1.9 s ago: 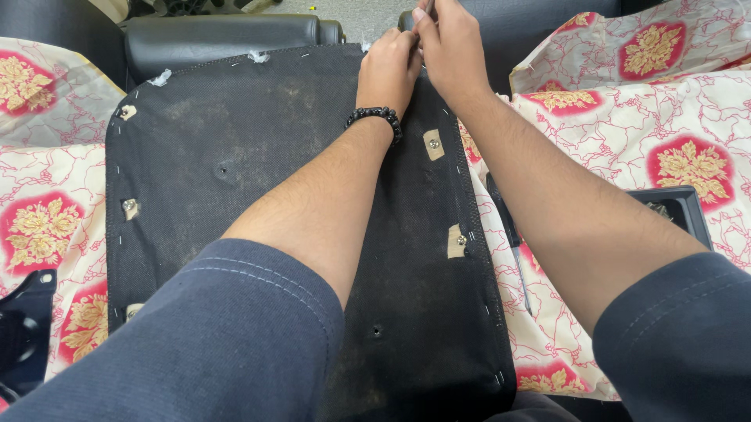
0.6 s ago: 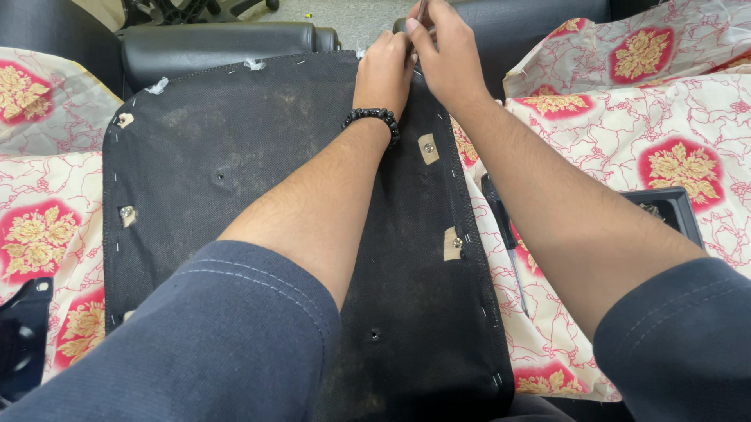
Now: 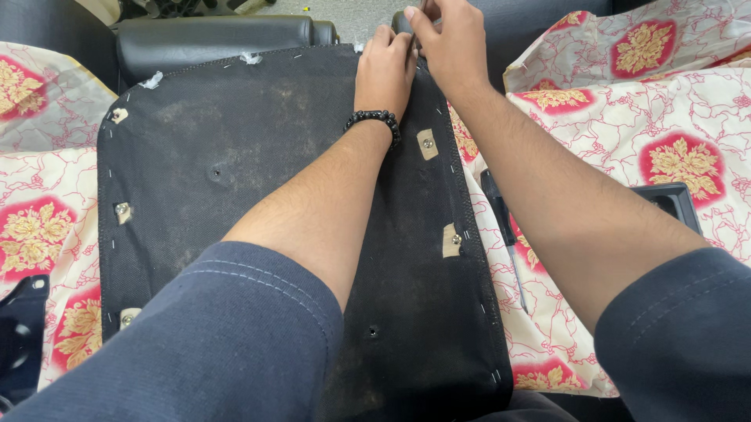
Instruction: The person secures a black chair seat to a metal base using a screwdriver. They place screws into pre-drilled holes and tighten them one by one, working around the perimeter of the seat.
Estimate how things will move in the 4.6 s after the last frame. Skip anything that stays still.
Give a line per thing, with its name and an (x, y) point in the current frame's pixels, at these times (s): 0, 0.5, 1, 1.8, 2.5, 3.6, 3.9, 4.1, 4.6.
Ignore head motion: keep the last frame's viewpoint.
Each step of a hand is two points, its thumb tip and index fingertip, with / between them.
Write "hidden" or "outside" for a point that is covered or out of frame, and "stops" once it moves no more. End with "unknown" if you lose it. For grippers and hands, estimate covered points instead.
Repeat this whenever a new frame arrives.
right hand: (411, 11)/(423, 20) (417, 16)/(424, 18) (417, 10)/(422, 17) (412, 12)/(420, 13) (404, 8)/(408, 15) (409, 14)/(422, 17) (408, 16)/(421, 20) (411, 19)/(422, 22) (415, 29)/(416, 23)

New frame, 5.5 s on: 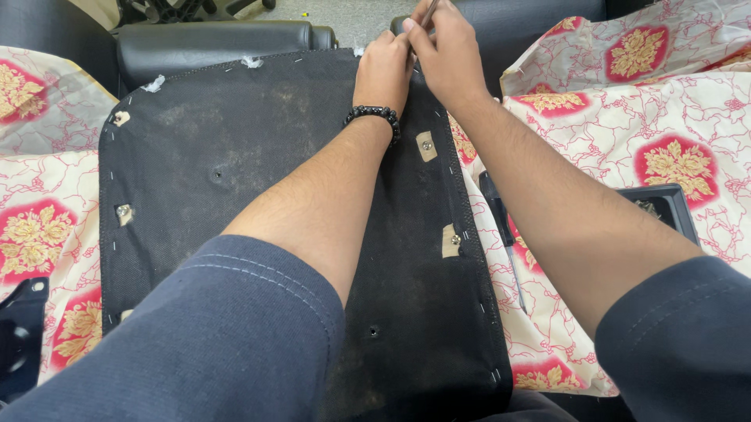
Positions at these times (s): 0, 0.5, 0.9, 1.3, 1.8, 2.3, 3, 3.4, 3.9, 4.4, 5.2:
long black-handled screwdriver: (433, 6) (417, 10) (421, 6) outside (429, 1) outside outside (511, 10) (566, 188) (543, 214) (543, 214)
left hand: (408, 54)/(407, 43) (407, 54)/(405, 46) (406, 55)/(402, 42) (407, 54)/(402, 47) (407, 46)/(401, 52) (411, 53)/(404, 50) (402, 59)/(404, 46) (424, 103)/(404, 60) (499, 216)/(489, 178) (552, 278)/(547, 261) (500, 253)/(500, 235)
right hand: (408, 23)/(417, 25) (403, 14)/(414, 17) (408, 22)/(423, 23) (407, 25)/(416, 21) (409, 36)/(411, 25) (408, 27)/(422, 25) (402, 19)/(423, 21) (457, 59)/(467, 60) (558, 240)/(567, 253) (568, 270)/(567, 271) (644, 243)/(649, 234)

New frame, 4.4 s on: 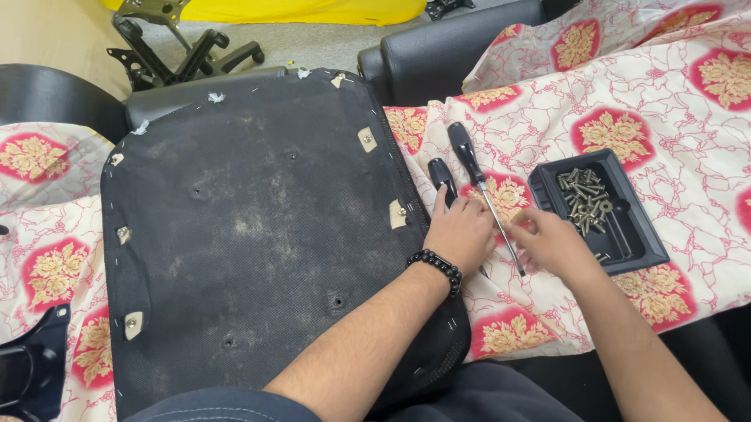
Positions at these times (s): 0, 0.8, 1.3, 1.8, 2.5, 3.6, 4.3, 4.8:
black chair seat: (270, 229) (270, 229) (270, 229) (277, 243) (268, 246) (254, 254) (192, 292) (144, 291)
small metal screw: hidden hidden (574, 195) (494, 177) (415, 216) (413, 212) (129, 193) (116, 172)
left hand: (490, 235)/(485, 222) (430, 212)/(429, 197) (317, 242)/(308, 218) (132, 264)/(82, 265) (109, 249)/(129, 259) (132, 253)/(147, 266) (122, 199)/(105, 193) (127, 202)/(105, 197)
right hand: (508, 229)/(511, 232) (582, 201)/(587, 192) (576, 199)/(584, 195) (495, 179)/(494, 185) (421, 203)/(418, 206) (413, 209)/(413, 188) (124, 191)/(126, 183) (118, 175)/(116, 167)

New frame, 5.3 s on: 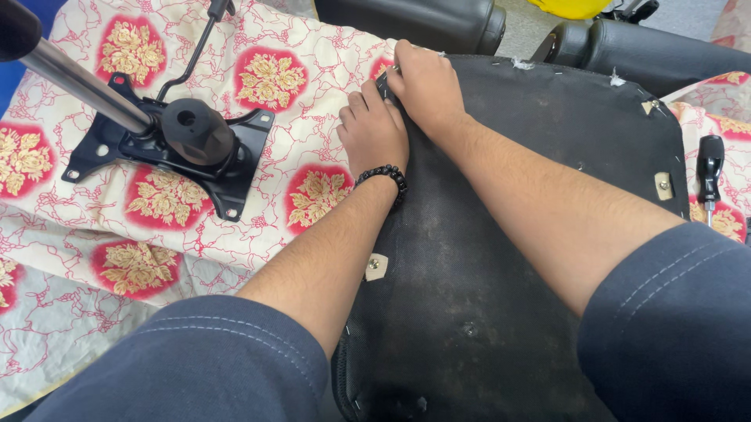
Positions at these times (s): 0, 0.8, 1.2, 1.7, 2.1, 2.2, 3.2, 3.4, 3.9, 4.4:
small metal screw: (394, 69) (394, 74) (385, 82) (389, 82) (392, 82) stops
right hand: (391, 66)/(404, 62) (395, 77)/(399, 68) (389, 76)/(401, 66) (387, 75)/(407, 63) (396, 82)/(402, 74) (391, 83)/(401, 75) (385, 75)/(405, 70) (391, 78)/(404, 63) (399, 84)/(409, 64) (390, 73)/(410, 67)

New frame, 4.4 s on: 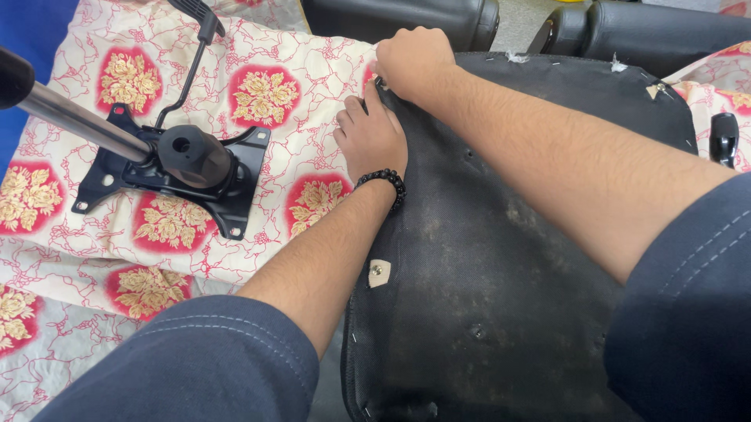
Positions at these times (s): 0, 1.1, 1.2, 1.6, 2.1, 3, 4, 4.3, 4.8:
short black-handled screwdriver: hidden hidden hidden (689, 204) (687, 144) (446, 0) (394, 2) (398, 4) (390, 10)
left hand: (385, 110)/(367, 84) (379, 106)/(362, 70) (377, 107)/(358, 63) (372, 104)/(365, 59) (375, 105)/(367, 60) (392, 106)/(381, 63) (397, 105)/(383, 64) (403, 104)/(381, 63) (387, 80)/(381, 63)
right hand: (375, 72)/(394, 64) (690, 138)/(689, 144) (716, 182)/(722, 181) (671, 216)/(672, 204) (679, 158)/(679, 167) (417, 23)/(427, 20) (385, 43)/(388, 33) (380, 42)/(392, 32) (380, 42)/(395, 34)

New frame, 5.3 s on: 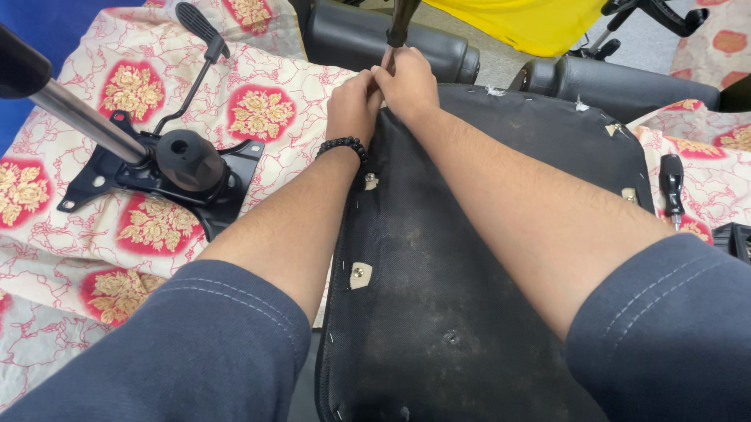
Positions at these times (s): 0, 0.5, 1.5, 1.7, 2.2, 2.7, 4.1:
short black-handled screwdriver: (392, 47) (399, 40) (392, 39) (392, 38) (393, 43) (391, 37) (385, 29)
left hand: (380, 84)/(375, 84) (383, 86)/(378, 85) (387, 82)/(387, 73) (381, 82)/(381, 78) (381, 80)/(382, 75) stops
right hand: (376, 67)/(389, 67) (390, 43)/(406, 17) (380, 42)/(397, 7) (386, 37)/(391, 8) (384, 43)/(389, 18) (378, 34)/(394, 29) (379, 35)/(390, 10)

